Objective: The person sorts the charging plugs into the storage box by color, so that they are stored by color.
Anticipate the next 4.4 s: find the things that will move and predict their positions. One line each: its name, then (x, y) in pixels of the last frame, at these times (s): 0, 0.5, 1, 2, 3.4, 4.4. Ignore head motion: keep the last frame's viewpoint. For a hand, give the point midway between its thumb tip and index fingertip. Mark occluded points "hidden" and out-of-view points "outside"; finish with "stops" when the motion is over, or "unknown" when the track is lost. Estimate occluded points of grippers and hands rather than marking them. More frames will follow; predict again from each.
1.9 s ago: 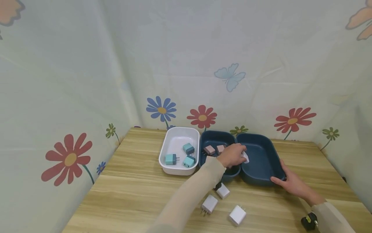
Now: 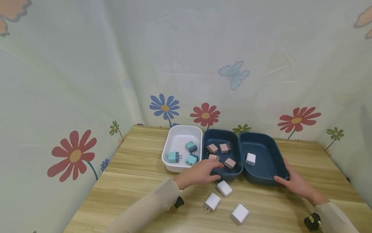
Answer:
white charging plug: (212, 202) (212, 202) (212, 202) (214, 202) (213, 202) (250, 170)
left hand: (218, 171) (215, 177) (217, 184) (214, 198) (212, 200) (247, 169)

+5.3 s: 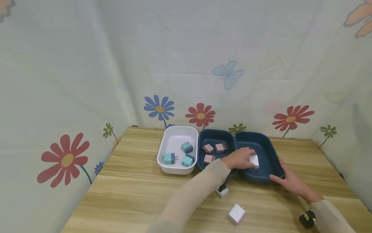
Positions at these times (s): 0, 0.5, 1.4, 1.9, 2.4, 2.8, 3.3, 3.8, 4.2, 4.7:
left hand: (250, 161) (252, 161) (235, 159) (224, 168) (219, 176) (220, 184) (219, 191) (218, 192) (217, 194) (223, 189)

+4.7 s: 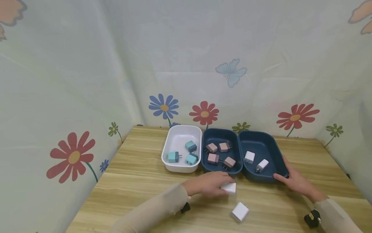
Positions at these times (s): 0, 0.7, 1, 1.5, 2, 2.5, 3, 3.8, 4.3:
white charging plug: (230, 188) (228, 185) (234, 181) (250, 168) (258, 161) (256, 160) (255, 155) stops
left hand: (227, 186) (226, 184) (232, 180) (247, 167) (255, 161) (252, 159) (250, 154) (245, 151) (233, 159)

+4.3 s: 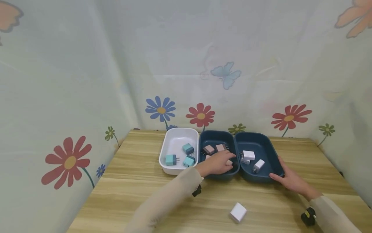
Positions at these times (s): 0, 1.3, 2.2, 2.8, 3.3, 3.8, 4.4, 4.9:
white charging plug: (238, 212) (238, 212) (239, 213) (236, 205) (239, 195) (240, 196) (251, 182) (252, 170)
left hand: (230, 160) (233, 198) (236, 212) (233, 204) (235, 195) (236, 195) (248, 181) (249, 169)

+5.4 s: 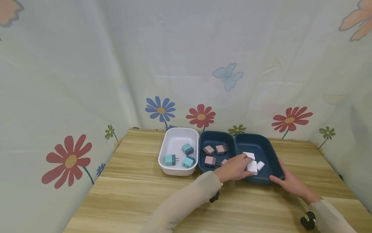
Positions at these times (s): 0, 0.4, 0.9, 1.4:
left hand: (248, 166) (247, 166) (244, 164) (231, 171)

